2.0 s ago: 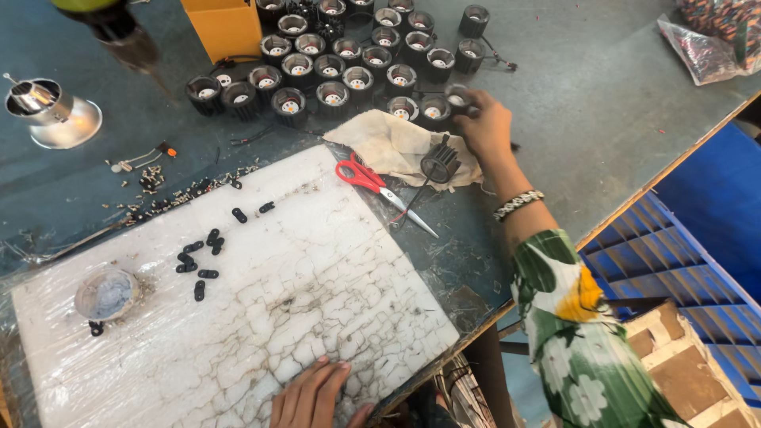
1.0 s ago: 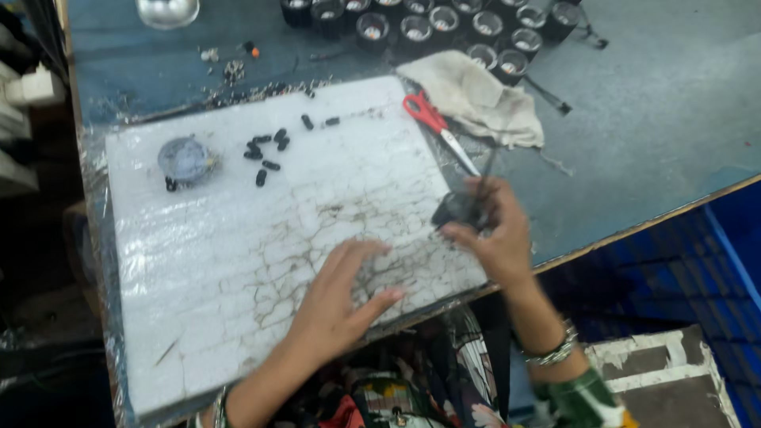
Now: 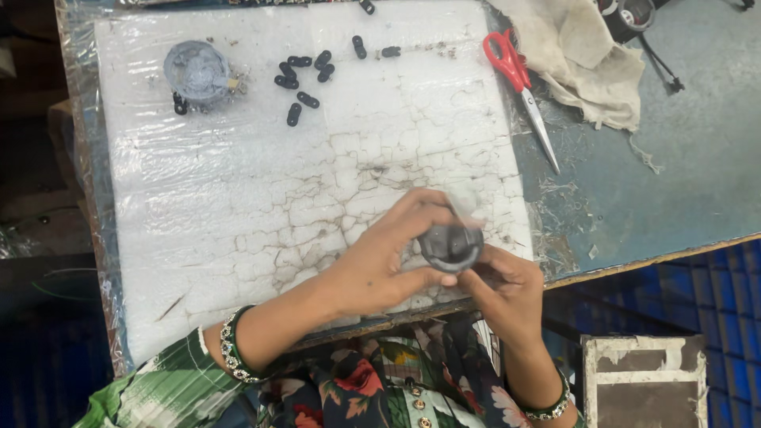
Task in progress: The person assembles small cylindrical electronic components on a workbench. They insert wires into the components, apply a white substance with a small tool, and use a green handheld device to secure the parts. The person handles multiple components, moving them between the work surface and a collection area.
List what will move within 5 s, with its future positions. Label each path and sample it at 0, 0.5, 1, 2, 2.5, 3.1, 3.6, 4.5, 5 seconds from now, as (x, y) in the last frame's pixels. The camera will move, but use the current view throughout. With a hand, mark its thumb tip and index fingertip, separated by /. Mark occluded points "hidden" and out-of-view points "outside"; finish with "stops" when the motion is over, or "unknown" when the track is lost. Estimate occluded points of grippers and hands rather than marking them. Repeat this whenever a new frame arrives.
black cylindrical lamp housing with wired LED chip: (451, 243) (461, 239) (465, 245) (468, 262) (456, 238) (445, 244) (451, 244) (453, 251) (451, 252)
left hand: (455, 287)/(475, 229) (460, 283)/(467, 254) (461, 287)/(476, 260) (464, 292)/(478, 269) (455, 274)/(458, 250) (447, 250)/(434, 238) (452, 262)/(444, 232) (450, 258)/(440, 247) (445, 253)/(435, 244)
right hand: (459, 270)/(458, 260) (454, 297)/(461, 285) (488, 288)/(486, 282) (520, 276)/(536, 242) (470, 237)/(487, 224) (459, 241)/(464, 230) (469, 244)/(471, 236) (465, 246)/(469, 241) (466, 253)/(468, 243)

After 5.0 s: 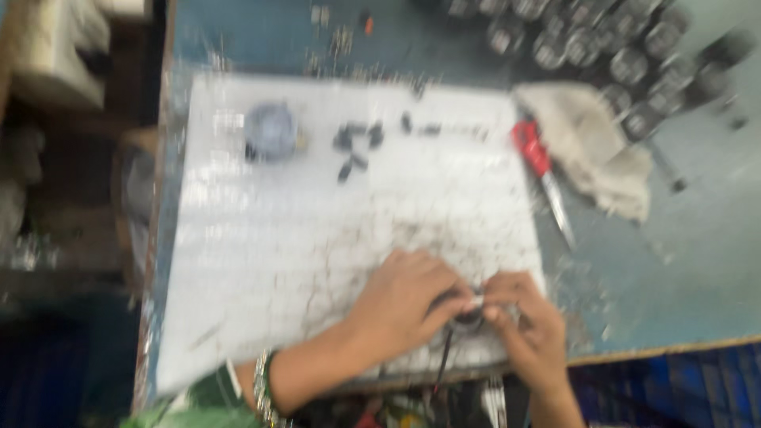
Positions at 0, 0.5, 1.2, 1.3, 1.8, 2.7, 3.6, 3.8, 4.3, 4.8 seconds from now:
black cylindrical lamp housing with wired LED chip: (465, 308) (468, 330) (463, 332) stops
left hand: (468, 307)/(459, 297) (466, 333)/(459, 316) (468, 334)/(464, 319) (466, 330)/(460, 316) (469, 334)/(459, 317) (468, 332)/(461, 318) (468, 335)/(464, 312) stops

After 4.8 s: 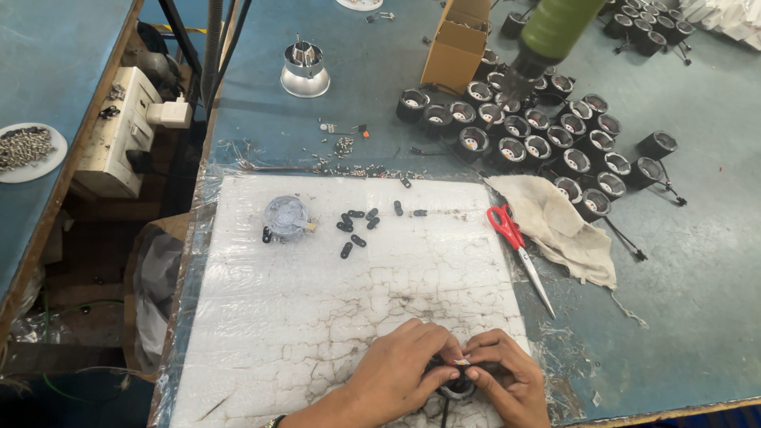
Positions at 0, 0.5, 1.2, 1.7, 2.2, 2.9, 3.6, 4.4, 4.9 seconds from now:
left hand: (455, 375)/(452, 355) (457, 378)/(454, 356) (444, 338)/(435, 319) (400, 287)/(389, 262) (456, 390)/(457, 349) (452, 381)/(456, 349) (461, 375)/(457, 339) (441, 351)/(435, 337) (440, 353)/(418, 336)
right hand: (471, 370)/(468, 362) (469, 371)/(469, 363) (468, 372)/(468, 365) (466, 367)/(467, 362) (466, 368)/(468, 359) (466, 369)/(468, 360) (474, 372)/(470, 361) (451, 242)/(453, 236) (383, 140)/(375, 128)

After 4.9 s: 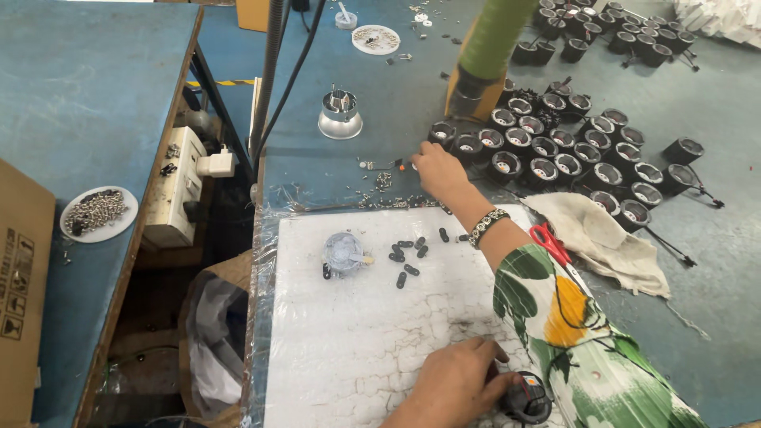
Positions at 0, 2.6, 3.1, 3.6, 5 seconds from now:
black cylindrical lamp housing with wired LED chip: (524, 397) hidden hidden (485, 335) (511, 373)
black cylindrical lamp housing with long wire: hidden (525, 95) (529, 101) (688, 284) (659, 327)
right hand: (424, 173)/(415, 163) (522, 107)/(525, 92) (526, 97)/(535, 92) (703, 299)/(713, 275) (528, 372)/(532, 353)

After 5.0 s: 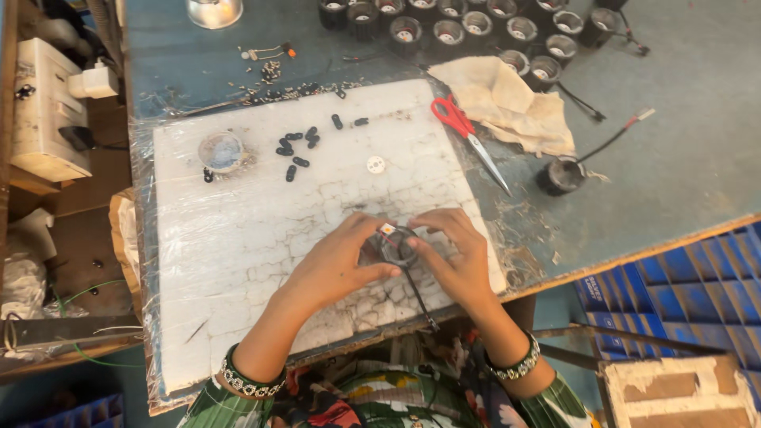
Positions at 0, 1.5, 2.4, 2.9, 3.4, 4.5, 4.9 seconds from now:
black cylindrical lamp housing with wired LED chip: (394, 244) (401, 245) (398, 249) (395, 253) (398, 252) (406, 253) (405, 256)
small white plastic disc: (377, 164) (377, 164) (377, 164) (375, 168) (399, 185) (424, 248) (429, 261)
left hand: (398, 275)/(390, 226) (404, 236)/(400, 225) (398, 250)/(398, 235) (369, 199)/(365, 170) (385, 180)/(389, 183) (409, 247)/(407, 232) (407, 254)/(407, 238)
right hand: (411, 240)/(414, 223) (420, 240)/(423, 230) (417, 242)/(418, 236) (414, 244)/(417, 236) (419, 244)/(419, 235) (419, 251)/(426, 240) (425, 255)/(433, 245)

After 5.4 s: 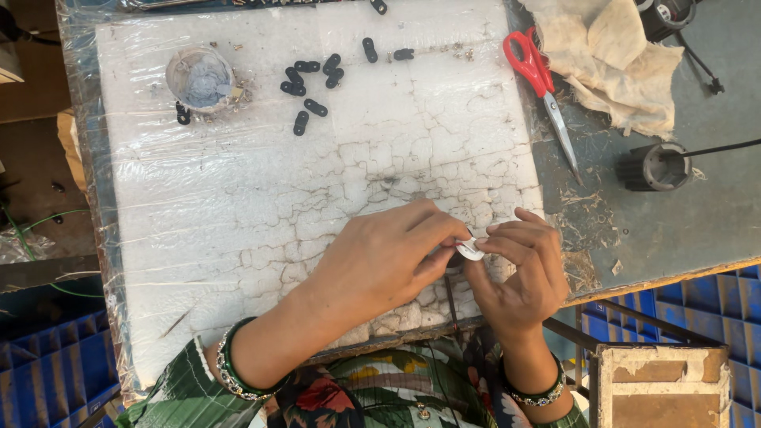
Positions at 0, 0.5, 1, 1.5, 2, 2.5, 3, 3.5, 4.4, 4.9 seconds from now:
small white plastic disc: (470, 248) (469, 264) (467, 264) (470, 263) (470, 274) hidden hidden hidden hidden hidden
small paste applicator stick: (227, 90) (227, 90) (227, 90) (227, 90) (227, 90) (215, 93) (207, 56) (190, 61) (254, 59) (277, 64)
left hand: (453, 255)/(457, 236) (442, 261)/(454, 255) (446, 261)/(451, 255) (455, 271)/(457, 254) (446, 263)/(452, 265) (455, 278)/(468, 271) (454, 287)/(472, 272) (470, 285)/(487, 271) (459, 281)/(476, 265) (454, 274)/(473, 264)
right hand: (471, 243)/(485, 239) (467, 260)/(481, 251) (461, 261)/(475, 255) (481, 250)/(488, 266) (510, 253)/(523, 214) (244, 98)/(222, 102) (200, 51)/(189, 41) (189, 44)/(168, 50) (245, 29)/(243, 26) (274, 40)/(275, 42)

